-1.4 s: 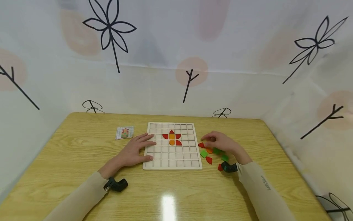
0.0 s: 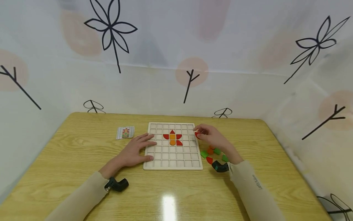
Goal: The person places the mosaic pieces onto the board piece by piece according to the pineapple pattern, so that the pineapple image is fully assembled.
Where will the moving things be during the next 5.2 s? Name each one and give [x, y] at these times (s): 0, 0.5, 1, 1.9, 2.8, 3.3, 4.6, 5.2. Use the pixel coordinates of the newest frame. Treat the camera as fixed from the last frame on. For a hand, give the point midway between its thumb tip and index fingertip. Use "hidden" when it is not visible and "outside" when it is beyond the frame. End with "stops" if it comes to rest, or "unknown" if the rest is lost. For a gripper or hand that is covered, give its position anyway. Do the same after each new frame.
red quarter-circle piece: [197, 134] [176, 137] [166, 141] stops
right hand: [203, 134] [185, 138] [174, 142] [172, 142] [187, 139] [191, 140] [231, 149] [231, 146]

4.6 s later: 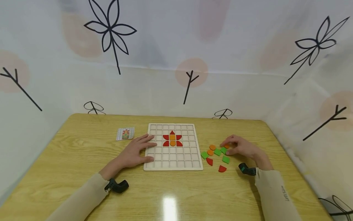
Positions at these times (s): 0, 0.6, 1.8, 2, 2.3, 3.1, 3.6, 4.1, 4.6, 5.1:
green square piece: [224, 150] [223, 147] [186, 143] [179, 146] [174, 149] stops
right hand: [231, 150] [232, 147] [194, 143] unknown

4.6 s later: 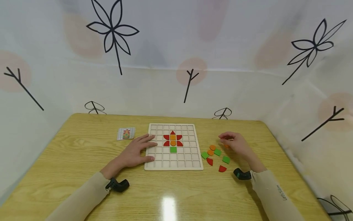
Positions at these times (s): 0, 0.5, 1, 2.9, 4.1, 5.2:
orange round piece: [226, 145] [226, 145] [226, 145] hidden [180, 149] [180, 149]
right hand: [227, 140] [235, 142] [234, 145] unknown

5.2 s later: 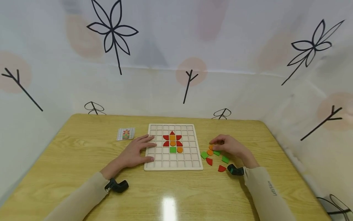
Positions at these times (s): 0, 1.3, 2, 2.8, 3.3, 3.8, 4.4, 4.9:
orange round piece: [212, 147] [206, 138] [172, 147] [166, 150] stops
right hand: [219, 146] [213, 138] [180, 147] [174, 149] [174, 150] [178, 145] [173, 150] [174, 150]

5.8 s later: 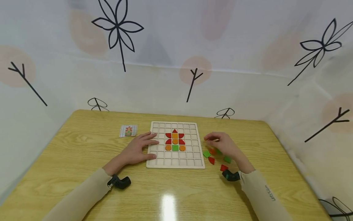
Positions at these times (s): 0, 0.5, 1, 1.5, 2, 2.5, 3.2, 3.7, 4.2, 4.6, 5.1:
orange round piece: [212, 152] [212, 152] [214, 150] [214, 148] [204, 141] [182, 148] [175, 154] stops
right hand: [213, 142] [223, 149] [221, 150] [223, 148] [212, 142] [191, 148] [184, 154] [184, 154] [201, 146] [227, 145] [229, 149]

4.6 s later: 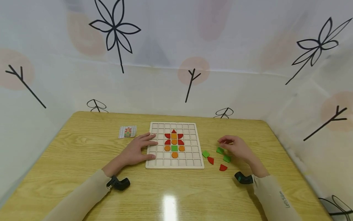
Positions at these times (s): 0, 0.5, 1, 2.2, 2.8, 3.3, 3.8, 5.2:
green square piece: [220, 150] [220, 150] [220, 149] hidden [182, 155] stops

